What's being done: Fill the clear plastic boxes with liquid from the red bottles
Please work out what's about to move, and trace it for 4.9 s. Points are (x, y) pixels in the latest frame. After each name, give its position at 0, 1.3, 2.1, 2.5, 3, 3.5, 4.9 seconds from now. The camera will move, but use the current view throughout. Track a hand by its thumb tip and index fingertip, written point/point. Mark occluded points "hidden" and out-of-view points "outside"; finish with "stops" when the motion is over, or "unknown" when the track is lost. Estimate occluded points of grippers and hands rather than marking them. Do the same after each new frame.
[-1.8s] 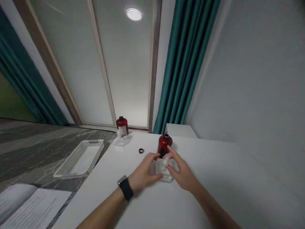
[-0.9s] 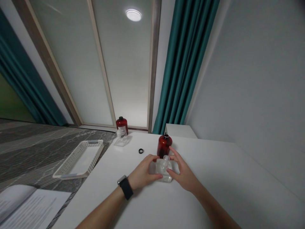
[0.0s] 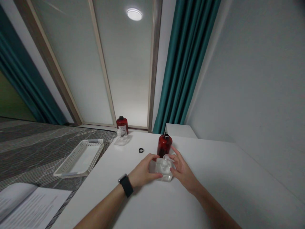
left hand: (160, 176)/(160, 159) (159, 175)/(160, 157) (159, 175)/(161, 159) (158, 174)/(161, 158) (160, 174)/(161, 159) (160, 175)/(161, 159) (155, 164)/(156, 154)
right hand: (168, 168)/(171, 147) (167, 168)/(169, 148) (166, 167)/(168, 148) (165, 165)/(167, 149) (164, 166)/(166, 150) (165, 166)/(166, 151) (167, 176)/(168, 151)

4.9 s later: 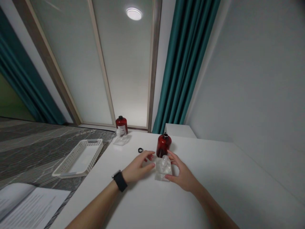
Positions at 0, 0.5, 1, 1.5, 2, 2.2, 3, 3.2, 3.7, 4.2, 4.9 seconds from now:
red bottle with white label: (164, 146) (164, 146) (164, 146) (164, 146) (164, 146) (164, 146) (163, 145) (163, 146) (149, 146) (150, 149) (150, 150)
black bottle cap: (141, 150) (140, 150) (140, 152) (143, 150) (165, 156) (169, 155) (176, 152) (176, 152) (170, 151) (160, 144) (159, 145)
left hand: (154, 164)/(156, 154) (142, 155)/(140, 149) (140, 155)/(142, 152) (141, 154)/(145, 150) (164, 159)/(165, 153) (168, 159)/(169, 152) (162, 149)/(160, 134) (162, 150)/(162, 136) (149, 154)/(150, 138) (148, 158)/(152, 140) (148, 159)/(152, 141)
right hand: (166, 175)/(167, 151) (165, 175)/(167, 152) (165, 178)/(166, 152) (172, 177)/(166, 156) (169, 156)/(168, 154) (172, 157)/(171, 155) (177, 154)/(177, 152) (177, 153)/(177, 152) (170, 153)/(169, 147) (161, 146)/(158, 142) (159, 148)/(156, 145)

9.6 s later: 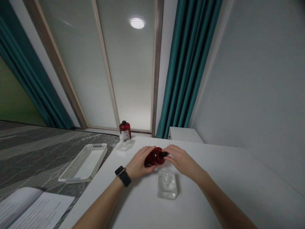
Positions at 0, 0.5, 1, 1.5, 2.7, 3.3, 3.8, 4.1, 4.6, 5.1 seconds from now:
red bottle with white label: (155, 157) (154, 156) (154, 156) (156, 154) (157, 151) (159, 154) stops
black bottle cap: (164, 154) (163, 153) (165, 153) (165, 151) (159, 138) (160, 141) stops
left hand: (152, 166)/(157, 147) (152, 167)/(155, 145) (156, 167)/(155, 149) (155, 164)/(155, 148) (152, 154)/(152, 145) (153, 155)/(154, 153) (155, 158)/(153, 143) (152, 155)/(154, 147) stops
right hand: (165, 158)/(161, 154) (164, 157)/(159, 152) (164, 157)/(161, 154) (164, 153)/(162, 150) (165, 149)/(163, 139) (162, 152)/(162, 143) (161, 153)/(161, 144) (165, 148)/(163, 142) stops

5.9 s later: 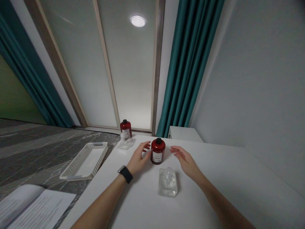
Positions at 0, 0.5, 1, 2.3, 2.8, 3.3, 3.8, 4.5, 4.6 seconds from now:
clear plastic box with cap: (168, 182) (168, 182) (168, 182) (219, 157) (227, 150) (237, 145) (238, 144) (240, 144) (241, 143)
left hand: (150, 152)/(151, 142) (150, 152)/(152, 145) (153, 159)/(156, 162) (215, 165)/(214, 152) (224, 156)/(222, 145) (235, 151)/(229, 140) (238, 150)/(232, 139) (233, 150)/(230, 139) (233, 150)/(231, 140)
right hand: (175, 151)/(170, 148) (167, 154)/(165, 147) (172, 196)/(171, 162) (225, 163)/(222, 152) (261, 163)/(261, 158) (265, 164)/(268, 161) stops

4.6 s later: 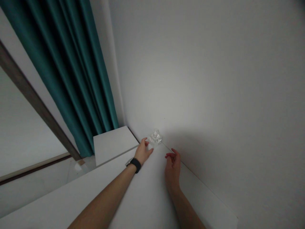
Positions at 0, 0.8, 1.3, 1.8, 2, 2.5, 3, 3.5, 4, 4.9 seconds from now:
left hand: (152, 148)/(148, 138) (153, 148)/(153, 141) (147, 146)/(150, 142) (142, 160)/(145, 155) (133, 170)/(137, 164) (90, 200)/(98, 187) unknown
right hand: (169, 157)/(171, 150) (168, 157)/(170, 150) (165, 157)/(164, 151) (164, 158)/(162, 152) (162, 162)/(159, 157) (117, 189)/(111, 184) outside outside outside outside

